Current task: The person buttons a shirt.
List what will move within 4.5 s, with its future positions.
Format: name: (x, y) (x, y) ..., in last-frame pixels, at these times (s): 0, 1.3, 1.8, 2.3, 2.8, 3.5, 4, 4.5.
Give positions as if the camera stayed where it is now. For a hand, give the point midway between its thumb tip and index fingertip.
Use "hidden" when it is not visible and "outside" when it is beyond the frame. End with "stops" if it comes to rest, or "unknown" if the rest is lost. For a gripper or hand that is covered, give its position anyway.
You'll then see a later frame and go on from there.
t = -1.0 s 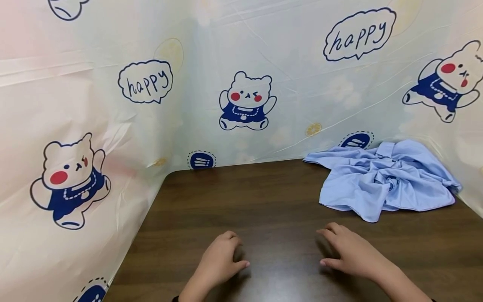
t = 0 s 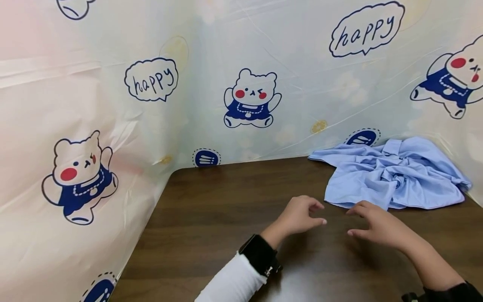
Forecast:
light blue short-sleeved shirt: (394, 174) (391, 175) (388, 178) (383, 184) (377, 189) (358, 192) (333, 194) (308, 194)
left hand: (319, 216) (337, 201) (331, 209) (316, 217) (306, 224) (295, 234) (281, 235) (266, 236)

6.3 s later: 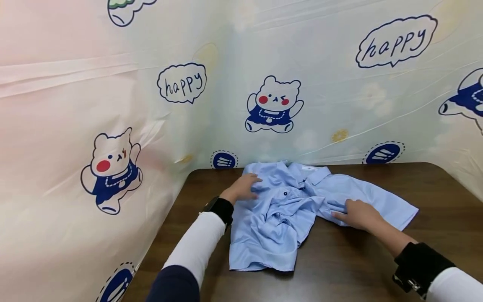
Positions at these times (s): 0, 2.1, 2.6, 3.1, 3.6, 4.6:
light blue short-sleeved shirt: (296, 206) (299, 214) (301, 217) stops
left hand: (253, 192) (254, 208) (251, 209) (255, 207) (249, 201) (241, 195)

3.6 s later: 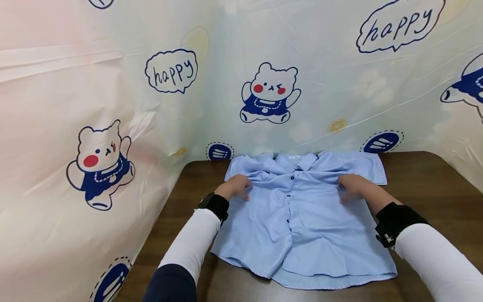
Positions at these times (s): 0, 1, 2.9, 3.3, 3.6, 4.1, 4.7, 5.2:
left hand: (245, 194) (236, 188) (238, 239) (239, 196) (238, 200) (235, 203) (250, 176) (278, 176)

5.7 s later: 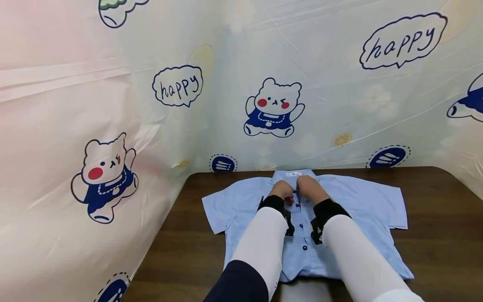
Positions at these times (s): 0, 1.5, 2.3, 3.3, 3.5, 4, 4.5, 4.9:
left hand: (285, 195) (288, 188) (290, 188) (290, 185) (291, 184) (290, 181) (263, 209) (259, 216)

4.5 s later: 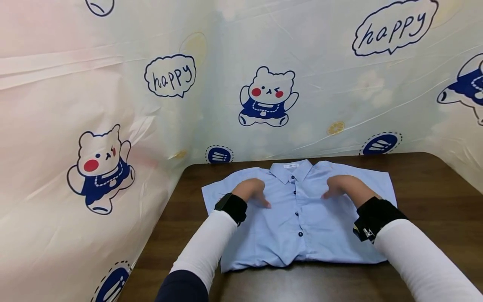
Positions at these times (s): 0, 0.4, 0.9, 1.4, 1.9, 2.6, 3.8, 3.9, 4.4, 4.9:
left hand: (259, 199) (255, 205) (263, 193) (280, 188) (282, 189) (288, 186) (287, 181) (288, 181) (285, 185) (285, 184)

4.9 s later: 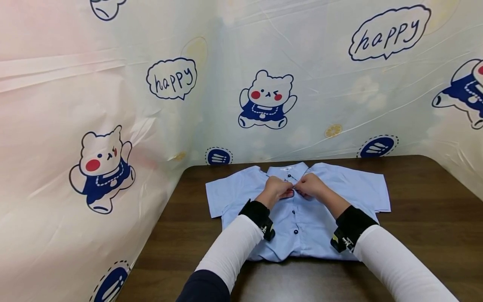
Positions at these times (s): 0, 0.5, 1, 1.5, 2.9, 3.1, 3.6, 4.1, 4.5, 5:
left hand: (284, 186) (285, 187) (273, 210) (265, 226) (280, 204) (280, 204) (282, 202) (286, 199) stops
right hand: (290, 190) (289, 189) (300, 205) (302, 219) (285, 210) (285, 206) (294, 200) (291, 198) stops

